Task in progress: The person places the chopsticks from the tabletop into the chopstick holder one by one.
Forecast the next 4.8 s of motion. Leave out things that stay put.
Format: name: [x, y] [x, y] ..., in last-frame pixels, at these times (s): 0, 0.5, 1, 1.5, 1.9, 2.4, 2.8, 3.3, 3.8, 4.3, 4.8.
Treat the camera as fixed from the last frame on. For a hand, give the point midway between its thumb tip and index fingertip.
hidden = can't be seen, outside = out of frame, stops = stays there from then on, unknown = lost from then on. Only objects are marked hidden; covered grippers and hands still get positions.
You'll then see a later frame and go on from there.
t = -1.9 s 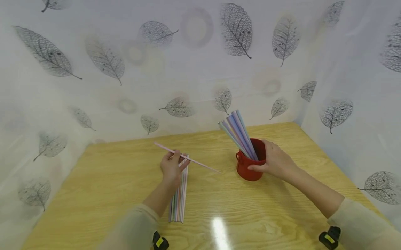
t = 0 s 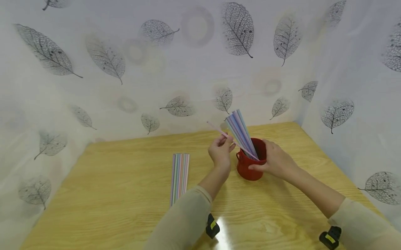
purple chopstick: [172, 183] [172, 183] [172, 183] [172, 183] [172, 183] [172, 183] [172, 183] [172, 183] [171, 185] [170, 182] [178, 177]
left hand: [231, 135] [235, 141] [233, 152] [228, 169] [213, 171] [187, 171] [174, 171] [175, 174] [175, 174] [171, 166] [179, 162]

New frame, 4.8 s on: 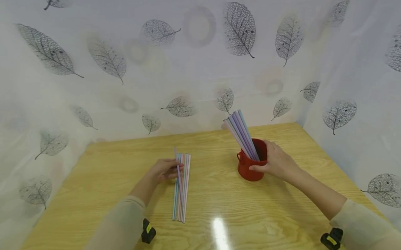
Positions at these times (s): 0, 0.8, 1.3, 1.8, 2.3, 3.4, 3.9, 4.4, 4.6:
purple chopstick: [179, 178] [191, 147] [205, 136] [218, 137] [229, 138] [236, 141] stops
left hand: [179, 162] [183, 139] [194, 130] [209, 128] [226, 133] [231, 153] [222, 166] [197, 168] [188, 168]

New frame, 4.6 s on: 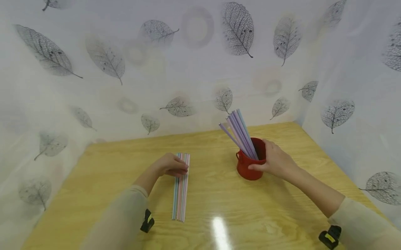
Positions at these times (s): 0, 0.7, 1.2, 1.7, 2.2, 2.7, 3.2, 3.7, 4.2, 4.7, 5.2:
pale green chopstick: [175, 187] [175, 187] [175, 187] [175, 186] [174, 180] [178, 179] [199, 167] [206, 150] [211, 138] [220, 136] [234, 137]
left hand: [187, 168] [178, 173] [178, 174] [176, 174] [175, 166] [184, 165] [196, 156] [195, 143] [200, 132] [211, 128] [232, 133]

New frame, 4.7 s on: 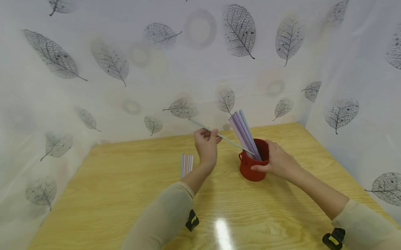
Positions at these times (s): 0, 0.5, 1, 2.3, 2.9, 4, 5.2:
pale green chopstick: [222, 137] [236, 137] [239, 141] stops
blue chopstick: [183, 167] [183, 167] [183, 167] [183, 167] [183, 167] [180, 187] [181, 177]
left hand: [213, 129] [234, 134] [235, 142] [203, 170] [183, 170] [183, 173] [179, 164]

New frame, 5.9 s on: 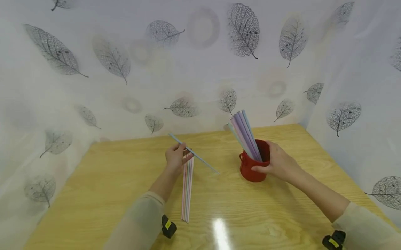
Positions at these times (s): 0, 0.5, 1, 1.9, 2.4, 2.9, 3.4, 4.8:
blue chopstick: [194, 153] [202, 145] [220, 142] [237, 141] stops
left hand: [184, 144] [186, 140] [205, 134] [237, 140] [238, 147] [237, 162] [227, 174] [187, 176]

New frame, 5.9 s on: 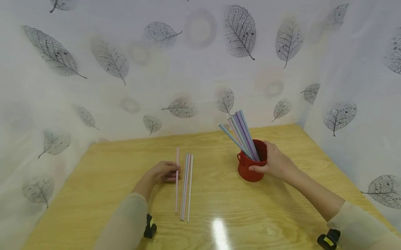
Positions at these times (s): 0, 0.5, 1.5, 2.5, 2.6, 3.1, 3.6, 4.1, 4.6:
pink chopstick: [177, 180] [180, 178] [194, 162] [212, 141] [216, 141] [227, 141] [234, 137] [238, 141] [238, 141]
left hand: [180, 168] [181, 167] [188, 154] [202, 135] [204, 135] [221, 134] [235, 135] [239, 144] [236, 155]

